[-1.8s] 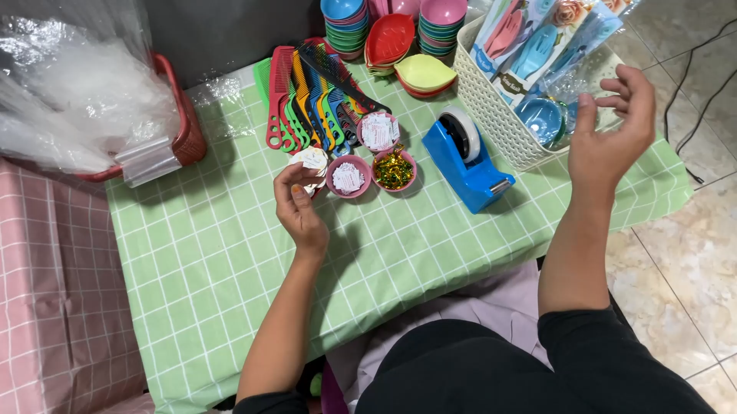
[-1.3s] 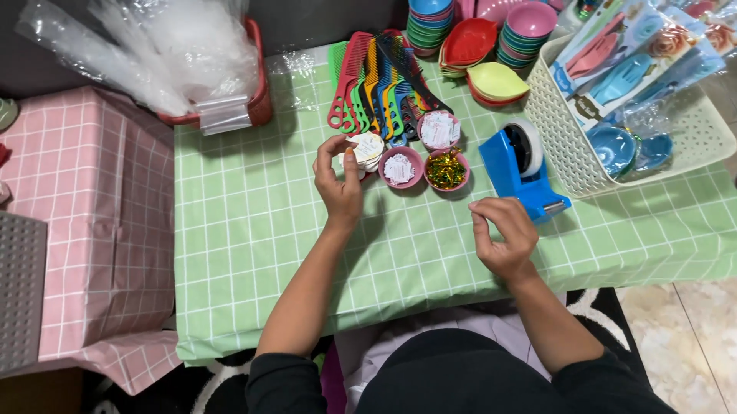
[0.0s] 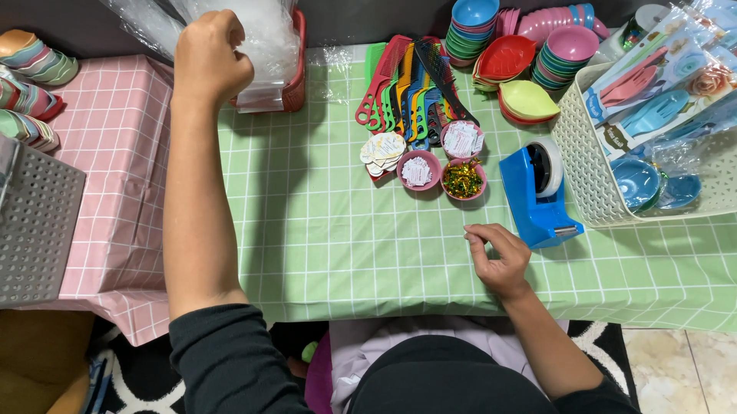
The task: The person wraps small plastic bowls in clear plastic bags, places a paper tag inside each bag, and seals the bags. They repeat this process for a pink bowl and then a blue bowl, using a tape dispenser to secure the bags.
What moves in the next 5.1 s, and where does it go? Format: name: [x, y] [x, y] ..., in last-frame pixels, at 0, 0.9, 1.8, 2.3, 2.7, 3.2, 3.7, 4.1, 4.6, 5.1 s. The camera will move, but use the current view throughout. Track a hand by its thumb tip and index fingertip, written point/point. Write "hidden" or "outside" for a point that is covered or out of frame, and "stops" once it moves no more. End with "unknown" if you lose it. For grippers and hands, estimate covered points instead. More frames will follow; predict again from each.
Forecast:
clear plastic bag: hidden hidden [436, 164] [405, 207] [411, 227] [414, 235] [412, 234] [413, 235] [414, 233] [415, 240]
small pink plastic bowl: [572, 44] [572, 44] [572, 44] [572, 44] [572, 44] [572, 44] [572, 44] [566, 48] [575, 39] [524, 52]
left hand: [227, 57]/[235, 44] [205, 34]/[226, 21] [436, 257]/[447, 236] [386, 168]/[377, 151] [393, 179]/[397, 180] [385, 188]/[383, 194] [387, 189]/[385, 192] [385, 185]/[385, 187] [388, 185]/[387, 186] [392, 187]/[393, 191]
right hand: [471, 231]/[467, 231] [470, 233]/[465, 230] [463, 153]/[454, 148] [405, 181]/[404, 166] [414, 172]/[413, 168] [414, 176]/[421, 195] [526, 66]/[523, 65] [565, 66]/[560, 68] [572, 63]/[572, 68] [540, 74]/[528, 66]

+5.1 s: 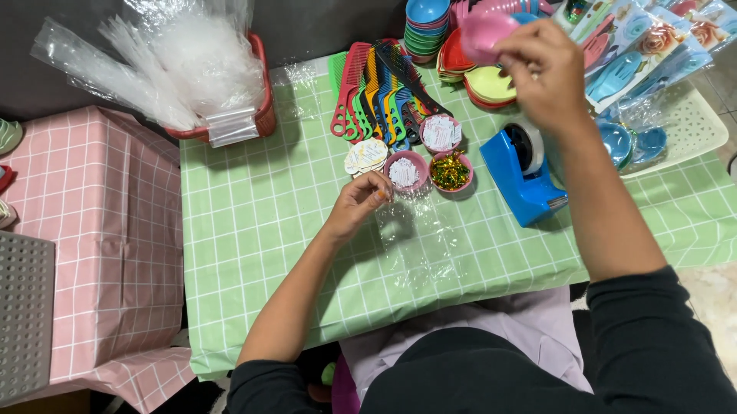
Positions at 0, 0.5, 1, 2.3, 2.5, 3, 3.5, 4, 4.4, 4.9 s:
clear plastic bag: [419, 239] [418, 243] [403, 228] [405, 218] [407, 219] [361, 207] [370, 210] [380, 216] [390, 220] [404, 224]
small pink plastic bowl: [489, 37] [417, 141] [413, 160] [406, 178] [406, 178] [351, 159] [366, 167] [381, 176] [392, 178] [406, 183]
left hand: [386, 191]/[387, 195] [398, 205]/[403, 207] [393, 192]/[395, 187] [387, 185]/[384, 154] [383, 184]/[385, 157] [324, 156]/[332, 142] [341, 163]/[348, 148] [359, 170]/[367, 154] [370, 174]/[376, 158] [389, 188]/[391, 166]
right hand: [509, 55]/[496, 49] [421, 165]/[422, 157] [423, 177]/[409, 144] [414, 171]/[411, 152] [420, 171]/[412, 151] [451, 135]/[443, 132] [404, 176]/[400, 162] [406, 173]/[405, 166] [424, 145]/[420, 145] [424, 159]/[425, 157]

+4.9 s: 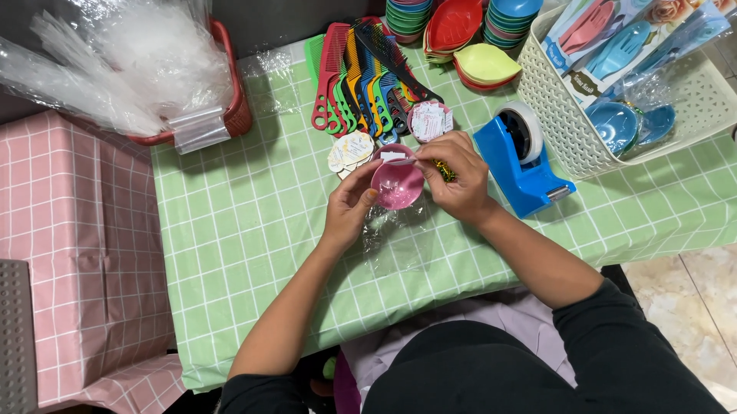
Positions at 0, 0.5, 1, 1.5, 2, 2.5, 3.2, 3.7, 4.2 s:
clear plastic bag: [397, 228] [402, 235] [388, 223] [379, 219] [394, 226] [397, 225] [402, 236] [395, 234] [394, 232]
small pink plastic bowl: [396, 184] [401, 190] [393, 180] [379, 180] [386, 187] [388, 193] [396, 212] [392, 218] [394, 225]
small white paper tag: [402, 162] [395, 170] [388, 176] [378, 175] [384, 180] [387, 186] [392, 208] [390, 217] [392, 222]
left hand: [378, 190]/[379, 164] [385, 190]/[387, 164] [374, 185]/[375, 158] [353, 173]/[353, 163] [359, 174]/[358, 175] [360, 178]/[363, 177] [368, 184]/[367, 188] stops
right hand: [414, 159]/[416, 157] [395, 174]/[390, 182] [405, 165]/[394, 151] [395, 195]/[383, 152] [403, 191]/[391, 160] [401, 186]/[393, 164] [405, 192]/[405, 186] [400, 184]/[398, 184] [393, 200]/[396, 192]

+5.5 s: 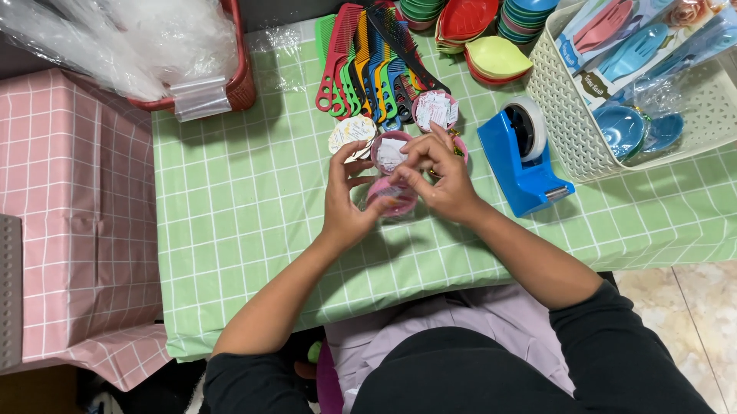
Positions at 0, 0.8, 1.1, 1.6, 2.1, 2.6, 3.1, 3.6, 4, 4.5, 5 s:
clear plastic bag: [394, 195] [387, 165] [386, 161] [382, 169] [394, 206] [390, 211] [399, 225] [399, 207] [384, 176] [393, 154] [394, 120]
small pink plastic bowl: [391, 197] [384, 171] [385, 172] [382, 182] [393, 213] [387, 219] [389, 242] [393, 223] [383, 185] [392, 173] [393, 147]
small white paper tag: [390, 193] [385, 167] [383, 170] [380, 178] [392, 208] [386, 214] [390, 236] [389, 221] [382, 181] [391, 170] [392, 144]
left hand: [398, 202]/[356, 143] [397, 189]/[373, 146] [379, 179]/[364, 142] [362, 164]/[368, 147] [380, 184]/[386, 155] [382, 186]/[394, 166] [398, 205]/[416, 190] [398, 197]/[411, 183] [370, 167]/[375, 149] [380, 137]/[378, 121] [397, 116]/[391, 100]
right hand: [401, 171]/[411, 168] [432, 139]/[444, 99] [400, 165]/[402, 125] [396, 171]/[393, 135] [437, 184]/[413, 150] [418, 191]/[424, 194] [413, 196]/[404, 183] [418, 162]/[416, 158] [418, 155]/[418, 113] [400, 155]/[397, 130] [400, 125]/[401, 97]

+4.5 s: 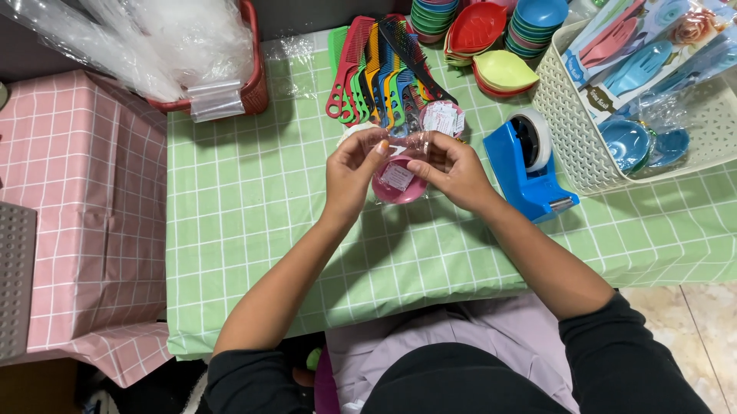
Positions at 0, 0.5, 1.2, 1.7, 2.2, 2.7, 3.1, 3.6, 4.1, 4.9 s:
clear plastic bag: [400, 161] [401, 128] [401, 143] [398, 156] [392, 154] [386, 171] [401, 151] [403, 154] [399, 157] [393, 167]
small pink plastic bowl: [398, 179] [400, 154] [398, 163] [397, 173] [390, 171] [394, 186] [399, 168] [400, 172] [398, 170] [398, 185]
small white paper tag: [397, 177] [399, 151] [396, 164] [397, 172] [387, 170] [394, 185] [397, 167] [398, 173] [396, 170] [397, 186]
left hand: [387, 144]/[386, 129] [404, 124]/[399, 108] [402, 138]/[396, 128] [401, 144]/[400, 139] [386, 129]/[383, 130] [371, 120]/[369, 119] [398, 136]/[396, 133] [405, 140]/[399, 133] [394, 138]/[403, 144] [388, 132]/[387, 129]
right hand: [406, 162]/[404, 139] [407, 133]/[409, 106] [411, 133]/[401, 142] [414, 135]/[409, 147] [404, 144]/[399, 149] [397, 151]/[397, 160] [419, 132]/[413, 145] [419, 132]/[410, 139] [402, 144]/[401, 144] [396, 154]/[396, 162]

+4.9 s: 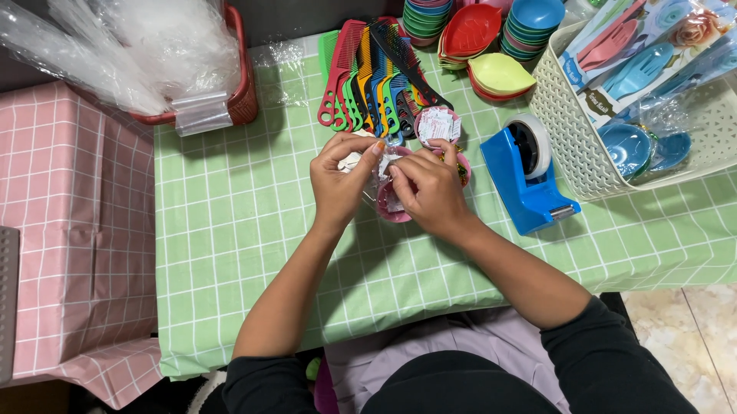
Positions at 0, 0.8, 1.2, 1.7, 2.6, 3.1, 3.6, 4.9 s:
clear plastic bag: [389, 182] [400, 176] [398, 183] [392, 190] [403, 181] [402, 182] [403, 187] [414, 223]
small pink plastic bowl: [395, 200] [402, 191] [401, 196] [397, 208] [409, 198] [410, 198] [411, 201] [415, 236]
small white paper tag: [394, 201] [402, 191] [399, 195] [396, 210] hidden hidden hidden [409, 239]
left hand: [382, 146]/[382, 143] [391, 157]/[393, 154] [397, 156]/[400, 154] [382, 148]/[383, 149] [395, 155]/[395, 151] [385, 151]/[389, 150] [394, 154]/[392, 150] [414, 210]/[427, 205]
right hand: [392, 167]/[392, 175] [410, 150]/[412, 169] [403, 158]/[409, 170] [391, 172]/[392, 179] [408, 156]/[413, 172] [397, 165]/[407, 173] [392, 172]/[402, 176] [396, 188]/[400, 185]

